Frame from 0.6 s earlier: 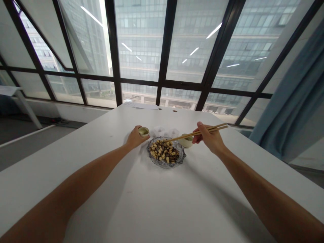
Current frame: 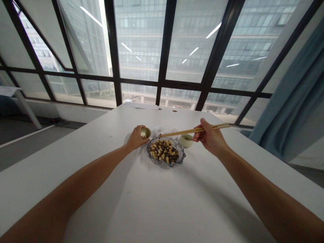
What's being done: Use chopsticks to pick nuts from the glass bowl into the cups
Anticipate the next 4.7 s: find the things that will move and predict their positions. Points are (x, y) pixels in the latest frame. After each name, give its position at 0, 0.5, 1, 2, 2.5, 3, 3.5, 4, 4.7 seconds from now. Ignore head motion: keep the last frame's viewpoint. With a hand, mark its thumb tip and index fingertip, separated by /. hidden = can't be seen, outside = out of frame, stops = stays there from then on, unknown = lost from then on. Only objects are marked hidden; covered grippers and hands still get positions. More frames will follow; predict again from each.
wooden chopsticks: (194, 130) (207, 134) (206, 130) (186, 128) (189, 141) (196, 135) (191, 138) (193, 133) (203, 144)
left hand: (148, 139)/(145, 127) (148, 135)/(142, 126) (158, 132)/(153, 123) (162, 134)/(162, 122) (156, 132)/(153, 125) (147, 134)/(141, 127) (147, 134)/(141, 127) (147, 134)/(141, 127) (148, 137)/(143, 127)
right hand: (200, 115)/(196, 128) (198, 125)/(198, 138) (205, 116)/(201, 130) (182, 121)/(181, 130) (180, 134)/(183, 144) (189, 126)/(188, 137) (181, 132)/(186, 144) (194, 121)/(190, 132) (184, 142)/(195, 151)

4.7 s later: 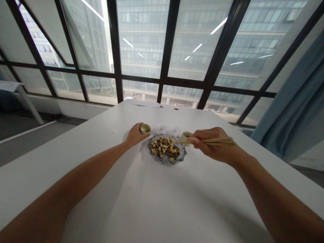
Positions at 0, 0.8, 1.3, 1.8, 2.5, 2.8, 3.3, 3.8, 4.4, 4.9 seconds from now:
wooden chopsticks: (205, 141) (213, 130) (216, 130) (217, 133) (226, 128) (237, 124) (237, 126) (220, 127) (194, 138) (200, 135)
pale green ceramic cup: (186, 137) (186, 137) (186, 137) (186, 137) (186, 137) (186, 137) (193, 141) (192, 138) (190, 139) (188, 139)
left hand: (149, 134)/(144, 124) (150, 133)/(143, 124) (155, 127)/(150, 118) (164, 132)/(164, 119) (163, 129)/(161, 120) (187, 140)/(188, 127) (189, 146)/(197, 132) (188, 143)/(192, 130) (150, 123)/(150, 120) (148, 127)/(143, 124)
right hand: (186, 139)/(197, 149) (201, 121)/(201, 134) (202, 122)/(204, 136) (201, 127)/(208, 141) (207, 121)/(213, 135) (219, 117)/(227, 132) (219, 118)/(225, 131) (209, 121)/(214, 133) (184, 134)/(191, 143) (190, 129)/(191, 140)

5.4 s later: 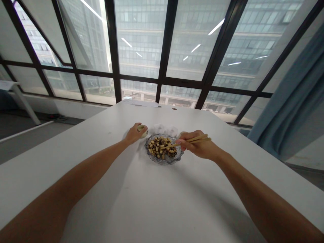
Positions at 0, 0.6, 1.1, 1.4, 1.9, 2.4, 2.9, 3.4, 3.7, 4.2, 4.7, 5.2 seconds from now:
wooden chopsticks: (191, 140) (187, 140) (185, 138) (186, 137) (195, 130) (201, 135) (206, 128) (206, 126) (207, 124) (182, 123) (201, 132) (193, 131)
left hand: (146, 128)/(141, 124) (147, 128)/(142, 124) (146, 128)/(142, 124) (147, 128)/(142, 125) (149, 134)/(143, 125) (148, 137)/(146, 124) (147, 131)/(139, 125) (161, 130)/(157, 119) (158, 131)/(163, 119) (158, 132)/(161, 118) (158, 130)/(155, 120) (147, 130)/(141, 121)
right hand: (175, 142)/(183, 150) (173, 137)/(180, 148) (176, 132)/(180, 143) (177, 130)/(181, 142) (198, 115)/(194, 128) (186, 129)/(195, 140) (196, 119)/(196, 133) (204, 113)/(200, 126) (208, 111)/(201, 124) (177, 116)/(177, 127) (192, 119)/(194, 137) (186, 122)/(185, 134)

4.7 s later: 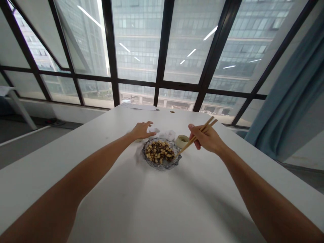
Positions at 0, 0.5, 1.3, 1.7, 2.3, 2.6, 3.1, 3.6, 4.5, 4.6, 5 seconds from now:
wooden chopsticks: (197, 136) (189, 135) (188, 141) (185, 140) (187, 140) (184, 142) (186, 139) (186, 139) (186, 137) (187, 135) (188, 132)
pale green ceramic cup: (138, 140) (139, 134) stops
left hand: (155, 134)/(153, 124) (145, 134)/(138, 124) (145, 135)/(138, 126) (145, 135)/(138, 127) (145, 135)/(138, 127) (145, 135)/(138, 127) (145, 135)/(138, 127) (145, 135)/(138, 127) (145, 135)/(139, 126) (145, 135)/(138, 126) (145, 137)/(141, 125)
right hand: (188, 124)/(190, 140) (182, 126)/(182, 138) (178, 133)/(184, 143) (178, 132)/(184, 142) (173, 139)/(179, 144) (172, 142)/(176, 146) (174, 137)/(179, 144) (174, 136)/(180, 144) (178, 131)/(182, 140) (181, 128)/(183, 137) (190, 120)/(189, 130)

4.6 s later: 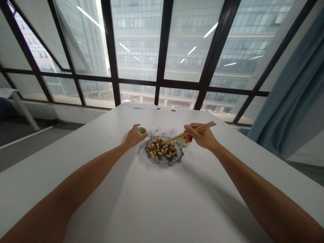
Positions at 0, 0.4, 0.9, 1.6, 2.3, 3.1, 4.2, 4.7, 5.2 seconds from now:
wooden chopsticks: (189, 132) (190, 129) (195, 129) (205, 124) (212, 121) (210, 124) (215, 128) (198, 138) (202, 129)
left hand: (147, 134)/(140, 125) (147, 136)/(142, 124) (146, 133)/(140, 127) (159, 133)/(158, 122) (160, 131)/(156, 121) (173, 134)/(175, 122) (186, 143)/(188, 130) (159, 125)/(159, 120) (144, 130)/(139, 124)
right hand: (184, 125)/(185, 135) (192, 118)/(191, 128) (190, 121)/(191, 131) (204, 113)/(201, 124) (211, 110)/(207, 121) (206, 115)/(205, 124) (204, 123)/(210, 132) (187, 133)/(194, 142) (190, 122)/(189, 134)

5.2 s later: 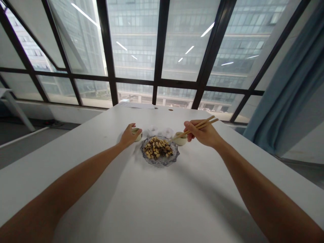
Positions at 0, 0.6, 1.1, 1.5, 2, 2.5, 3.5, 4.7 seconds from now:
wooden chopsticks: (195, 128) (191, 130) (185, 134) (185, 134) (185, 133) (181, 136) (191, 131) (194, 132)
left hand: (140, 130)/(135, 124) (142, 130)/(135, 125) (142, 130)/(135, 125) (142, 130)/(135, 125) (142, 131)/(135, 126) (142, 131)/(136, 126) (143, 135)/(138, 128) (143, 137)/(139, 127)
right hand: (183, 122)/(184, 133) (181, 123)/(183, 134) (174, 129)/(181, 140) (176, 128)/(183, 139) (177, 125)/(182, 136) (172, 133)/(179, 141) (178, 125)/(185, 136) (180, 126)/(187, 139)

